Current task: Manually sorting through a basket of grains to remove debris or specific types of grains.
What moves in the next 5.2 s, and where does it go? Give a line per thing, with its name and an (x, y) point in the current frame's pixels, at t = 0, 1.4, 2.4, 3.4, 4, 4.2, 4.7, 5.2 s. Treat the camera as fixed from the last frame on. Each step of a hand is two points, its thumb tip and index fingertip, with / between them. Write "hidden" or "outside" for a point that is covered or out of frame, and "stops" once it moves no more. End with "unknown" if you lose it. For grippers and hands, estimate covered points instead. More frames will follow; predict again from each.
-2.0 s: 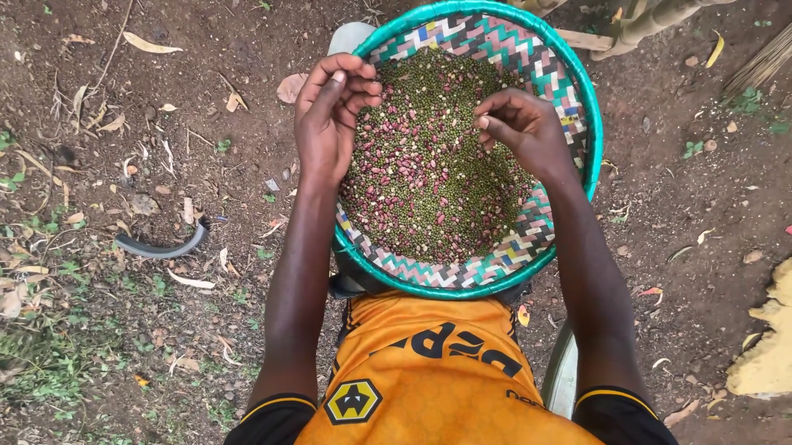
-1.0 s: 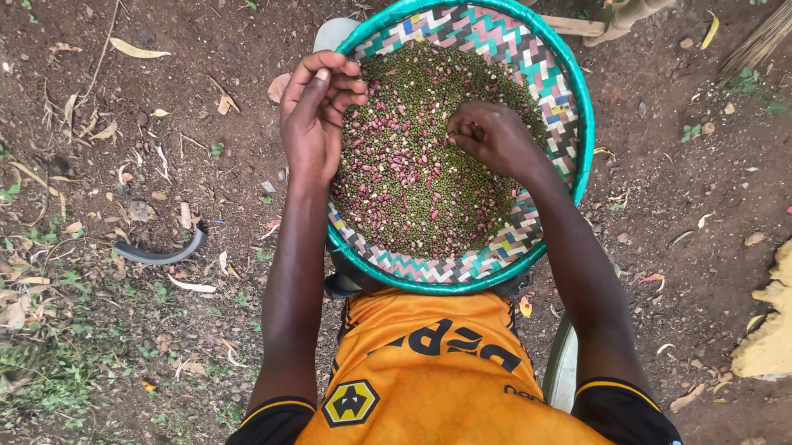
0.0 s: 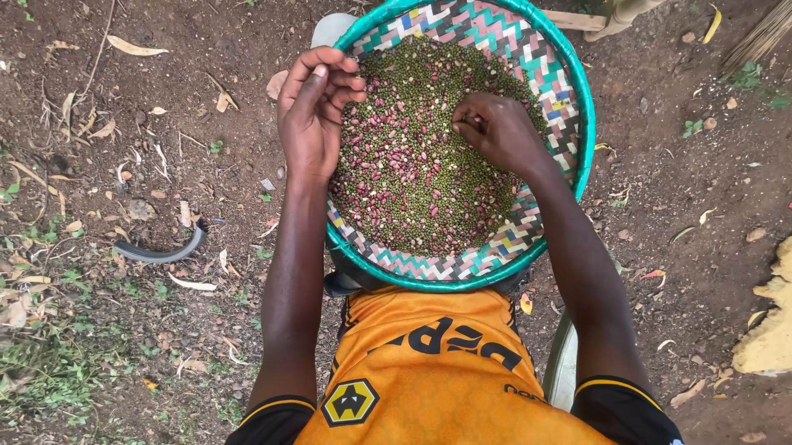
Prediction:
right hand: (460, 126)/(457, 122) (451, 133)/(441, 126) (447, 140)/(449, 142) (421, 144)/(422, 121) (414, 137)/(419, 137) (418, 125)/(416, 122) (408, 140)/(405, 113) (416, 128)/(413, 129)

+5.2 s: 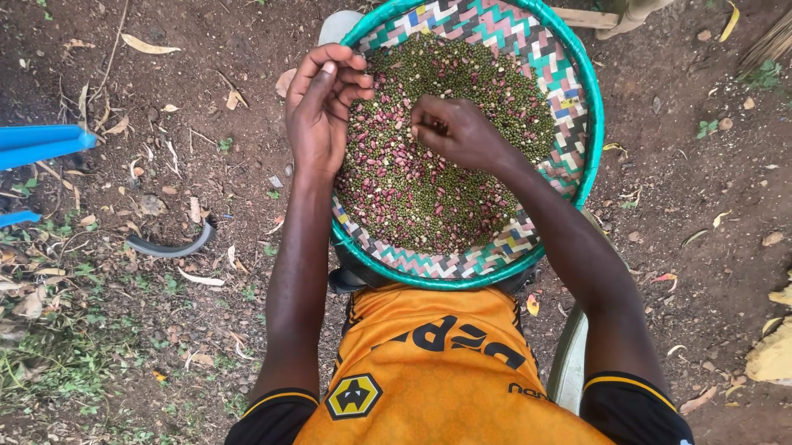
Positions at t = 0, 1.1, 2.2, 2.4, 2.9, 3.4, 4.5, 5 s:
handful of pink-red beans: hidden hidden hidden hidden (471, 91) (432, 136) (332, 90) (333, 90)
left hand: (332, 66)/(346, 55) (333, 67)/(346, 55) (332, 66)/(346, 55) (332, 66)/(346, 55) (334, 66)/(346, 54) (400, 109)/(426, 105) (327, 63)/(334, 43) (328, 63)/(337, 45)
right hand: (421, 126)/(419, 127) (427, 126)/(427, 122) (420, 122)/(420, 119) (425, 114)/(428, 113) (472, 72)/(461, 77) (456, 120)/(415, 117) (429, 179)/(416, 149) (402, 172)/(398, 142)

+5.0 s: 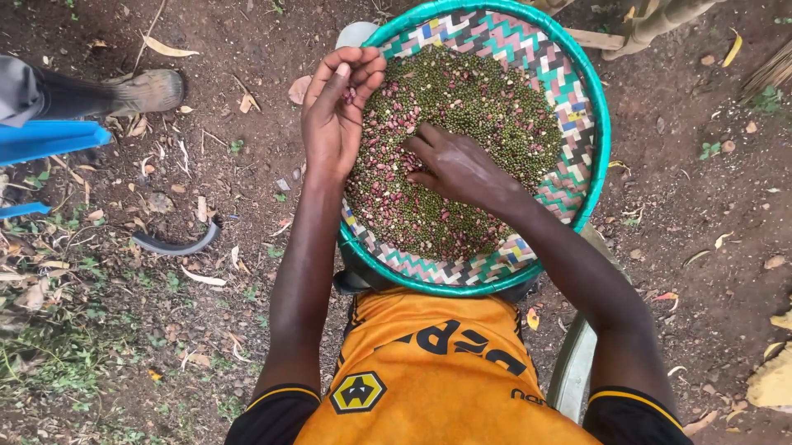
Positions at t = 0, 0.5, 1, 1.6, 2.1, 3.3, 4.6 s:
right hand: (410, 177)/(408, 147) (410, 166)/(409, 156) (436, 142)/(429, 141) (438, 150)/(430, 145) (429, 173)/(427, 165) (469, 145)/(463, 139) (451, 170)/(446, 171)

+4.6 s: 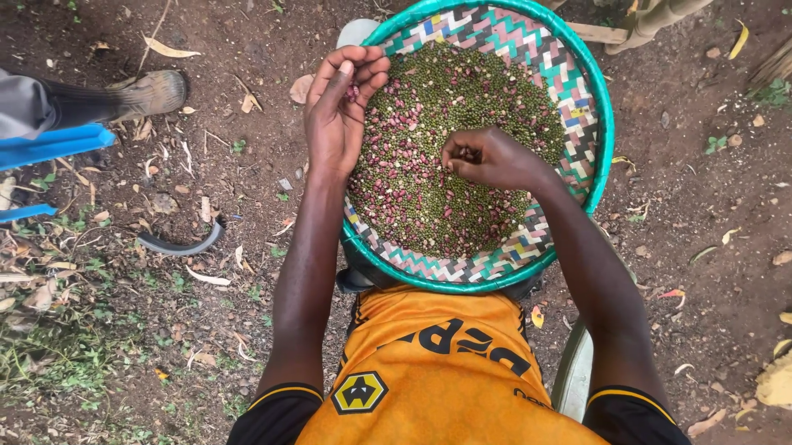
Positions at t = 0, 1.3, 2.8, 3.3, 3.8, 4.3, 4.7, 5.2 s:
left hand: (348, 67)/(360, 52) (347, 67)/(359, 53) (352, 67)/(363, 54) (432, 119)/(452, 119) (349, 78)/(366, 112) (308, 66)/(322, 105) (316, 67)/(328, 107) (333, 69)/(343, 108)
right hand: (453, 166)/(448, 167) (439, 153)/(434, 167) (461, 114)/(446, 114) (435, 150)/(420, 148) (509, 107)/(506, 90) (452, 186)/(446, 128) (478, 137)/(458, 107) (491, 132)/(473, 132)

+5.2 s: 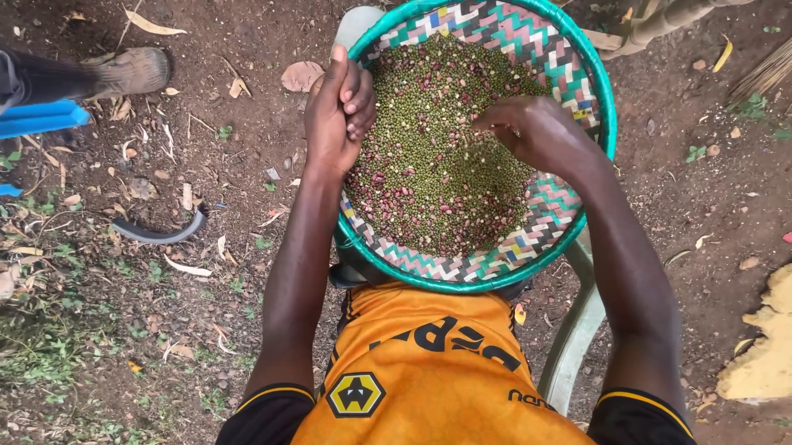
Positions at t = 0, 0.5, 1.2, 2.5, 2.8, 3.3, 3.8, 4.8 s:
right hand: (493, 131)/(475, 131) (472, 138)/(453, 131) (464, 150)/(465, 128) (481, 124)/(479, 125) (485, 121)/(482, 123) (484, 136)/(481, 118) (471, 157)/(476, 139) (479, 149)/(476, 140)

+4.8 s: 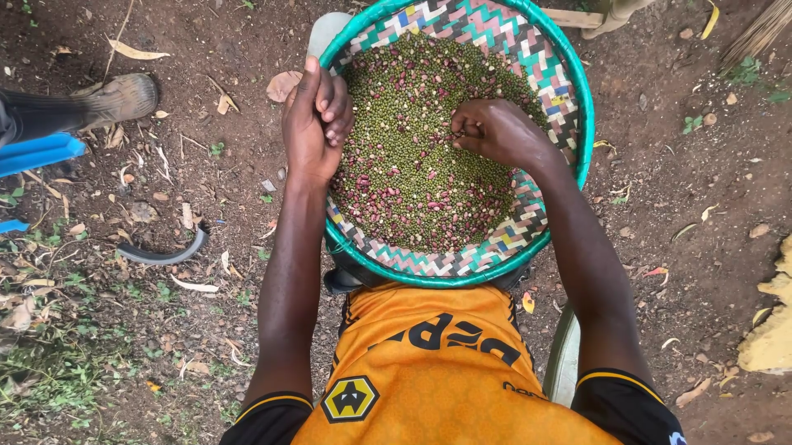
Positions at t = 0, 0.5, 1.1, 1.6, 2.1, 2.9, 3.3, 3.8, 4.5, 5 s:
right hand: (461, 143)/(457, 135) (453, 144)/(450, 128) (449, 147)/(449, 138) (451, 142)/(451, 141) (448, 148)/(448, 131) (459, 128)/(451, 123) (452, 141)/(446, 130) (447, 124)/(456, 123) (449, 96)/(447, 92) (454, 91)/(449, 89)

